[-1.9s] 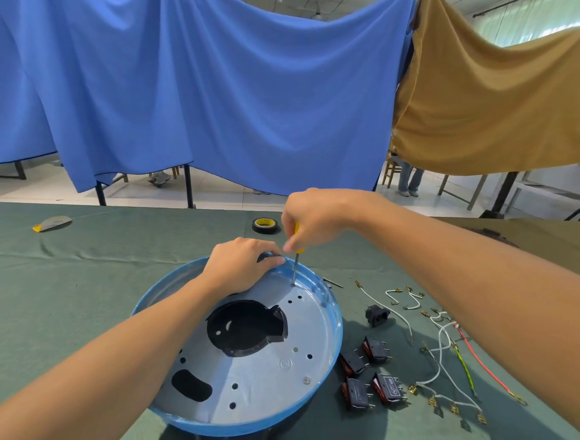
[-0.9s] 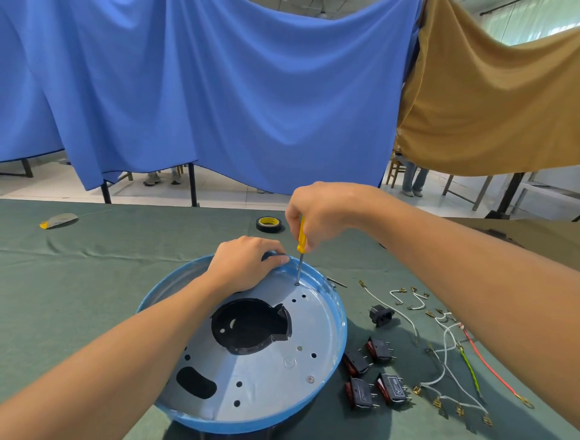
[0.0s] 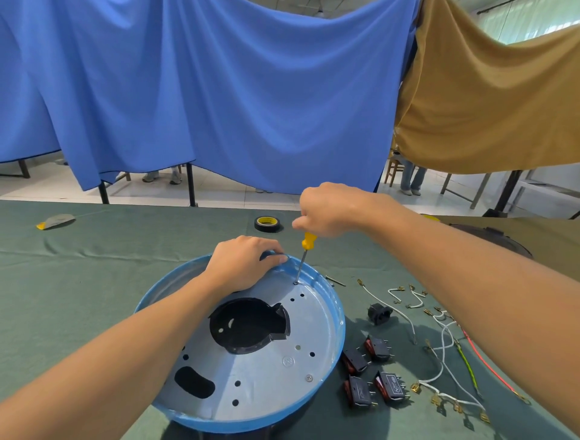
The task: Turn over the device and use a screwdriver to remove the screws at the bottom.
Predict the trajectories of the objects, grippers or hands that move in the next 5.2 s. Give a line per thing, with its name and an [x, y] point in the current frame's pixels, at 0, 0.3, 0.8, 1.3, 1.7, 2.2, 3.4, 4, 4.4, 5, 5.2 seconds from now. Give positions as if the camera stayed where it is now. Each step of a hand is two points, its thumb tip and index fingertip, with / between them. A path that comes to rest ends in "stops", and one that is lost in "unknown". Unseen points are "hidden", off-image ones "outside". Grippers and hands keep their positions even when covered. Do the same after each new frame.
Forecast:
right hand: [292, 219]/[318, 227] [282, 240]/[288, 231] [284, 243]/[299, 242] [291, 243]/[297, 240] [297, 244]/[315, 240] [293, 231]/[313, 237] [295, 236]/[301, 234] [274, 246]/[298, 237] [285, 243]/[286, 232] [275, 224]/[312, 228] [296, 223]/[305, 227]

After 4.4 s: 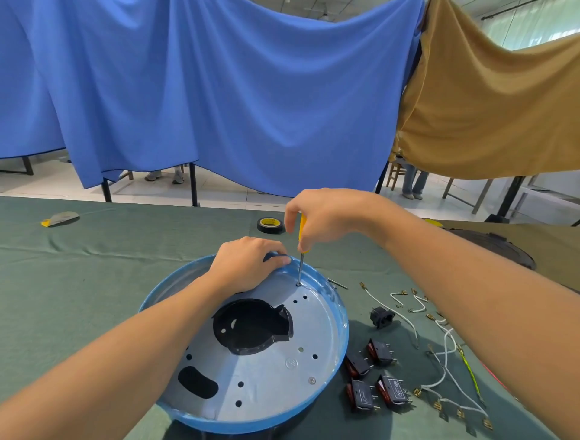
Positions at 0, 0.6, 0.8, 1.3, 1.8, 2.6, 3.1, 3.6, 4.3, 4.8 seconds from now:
right hand: [290, 245]/[290, 234] [280, 226]/[317, 231] [301, 225]/[310, 229] [302, 227]/[306, 228] [299, 230]/[303, 228] [297, 227]/[307, 233] [301, 224]/[324, 242] [282, 221]/[311, 235] [285, 223]/[317, 229] [293, 227]/[323, 233]

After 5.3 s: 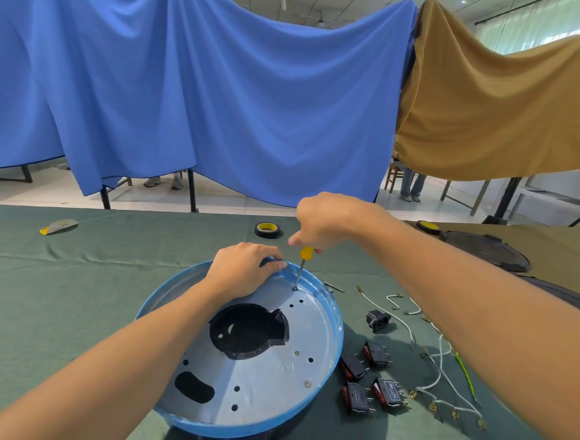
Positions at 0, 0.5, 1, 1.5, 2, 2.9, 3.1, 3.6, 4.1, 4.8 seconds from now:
round blue metal appliance base: [241, 346] [239, 345] [239, 346] [240, 346] [240, 346] [240, 346] [240, 346] [229, 351] [194, 353] [170, 343]
yellow-handled screwdriver: [306, 254] [298, 250] [299, 252] [301, 250] [305, 248] [388, 231] [351, 241] [341, 258] [301, 290] [315, 262]
long metal screw: [295, 289] [295, 287] [295, 289] [296, 288] [297, 287] [322, 246] [336, 244] [328, 271] hidden hidden
left hand: [285, 257]/[281, 261] [285, 254]/[283, 255] [287, 257]/[285, 257] [287, 264]/[286, 261] [297, 284]/[300, 282] [314, 237]/[313, 243] [326, 232]/[327, 240] [298, 256]/[272, 278] [271, 274]/[247, 273] [254, 251]/[231, 255]
right hand: [287, 237]/[312, 244] [293, 236]/[299, 235] [282, 242]/[296, 238] [299, 242]/[289, 229] [303, 247]/[285, 223] [367, 215]/[367, 216] [330, 257]/[335, 258] [331, 278]/[329, 285] [304, 300]/[310, 297] [300, 266]/[324, 273]

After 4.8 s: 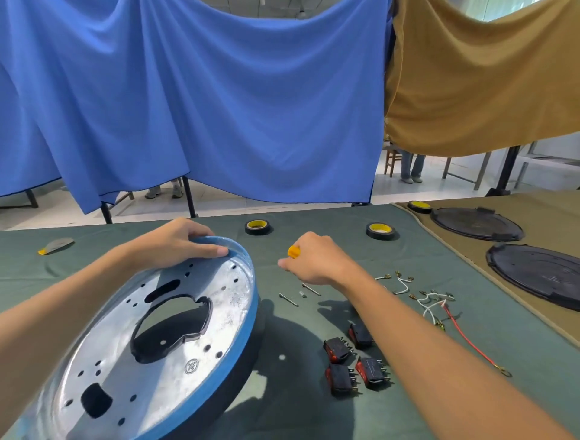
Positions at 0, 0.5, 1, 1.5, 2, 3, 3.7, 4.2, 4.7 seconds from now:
round blue metal appliance base: [154, 343] [155, 351] [156, 355] [174, 343] [193, 315] [183, 369] [194, 380] stops
yellow-handled screwdriver: [295, 252] [268, 277] [278, 271] [287, 264] [274, 261] [276, 257] [268, 247] [268, 254] [251, 259]
silver screw: [286, 369] [286, 369] [286, 369] [286, 369] [286, 369] [286, 369] [286, 369] [286, 369] [256, 307]
left hand: [232, 248]/[214, 255] [221, 258]/[195, 267] [218, 261]/[190, 270] [221, 251]/[187, 264] [175, 253]/[150, 263] [235, 269]/[216, 275] [263, 280]/[242, 288] [257, 285]/[224, 284] [254, 287]/[227, 284]
right hand: [282, 258]/[304, 262] [267, 301]/[263, 292] [263, 301]/[269, 297] [282, 283]/[295, 276] [261, 281]/[281, 274] [257, 272]/[279, 278] [260, 208]/[264, 219] [256, 224]/[263, 229] [232, 235]/[242, 236]

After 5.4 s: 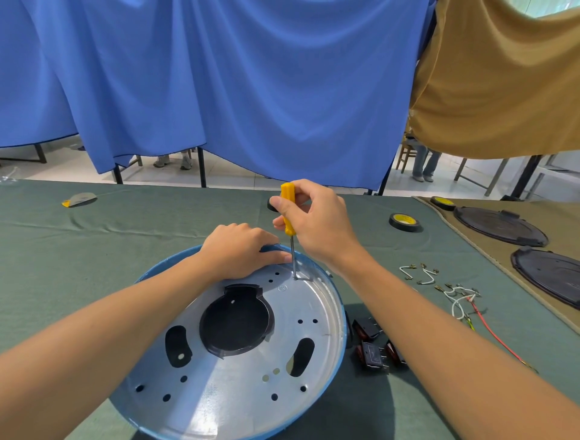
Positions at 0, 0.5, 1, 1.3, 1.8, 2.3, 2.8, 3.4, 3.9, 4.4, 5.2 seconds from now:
yellow-handled screwdriver: [290, 228] [303, 233] [299, 235] [308, 239] [299, 235] [305, 236] [306, 235] [308, 235] [307, 247] [306, 242] [310, 244]
right hand: [273, 194]/[283, 205] [298, 216]/[314, 224] [302, 227]/[290, 237] [293, 232]/[330, 237] [291, 252]/[303, 238] [285, 231]/[302, 228] [274, 205]/[315, 215] [291, 221]/[297, 224] [293, 236]/[323, 232] [283, 249]/[318, 239] [298, 232]/[329, 244]

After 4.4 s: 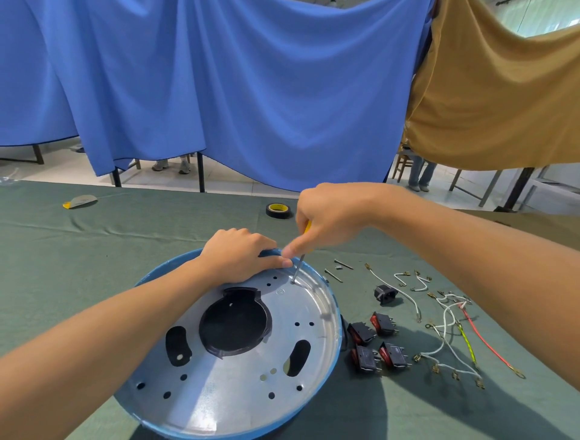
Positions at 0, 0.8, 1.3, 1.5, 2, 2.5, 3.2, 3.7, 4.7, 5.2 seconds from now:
yellow-handled screwdriver: [304, 247] [308, 249] [297, 244] [294, 261] [298, 243] [301, 248] [297, 243] [296, 258] [303, 248] [294, 245]
right hand: [282, 253]/[316, 244] [297, 237]/[327, 249] [293, 246]/[307, 236] [273, 254]/[303, 241] [297, 246]/[297, 239] [291, 242]/[308, 242] [295, 243]/[295, 240] [292, 246]/[312, 238] [275, 246]/[312, 242] [299, 241]/[305, 234]

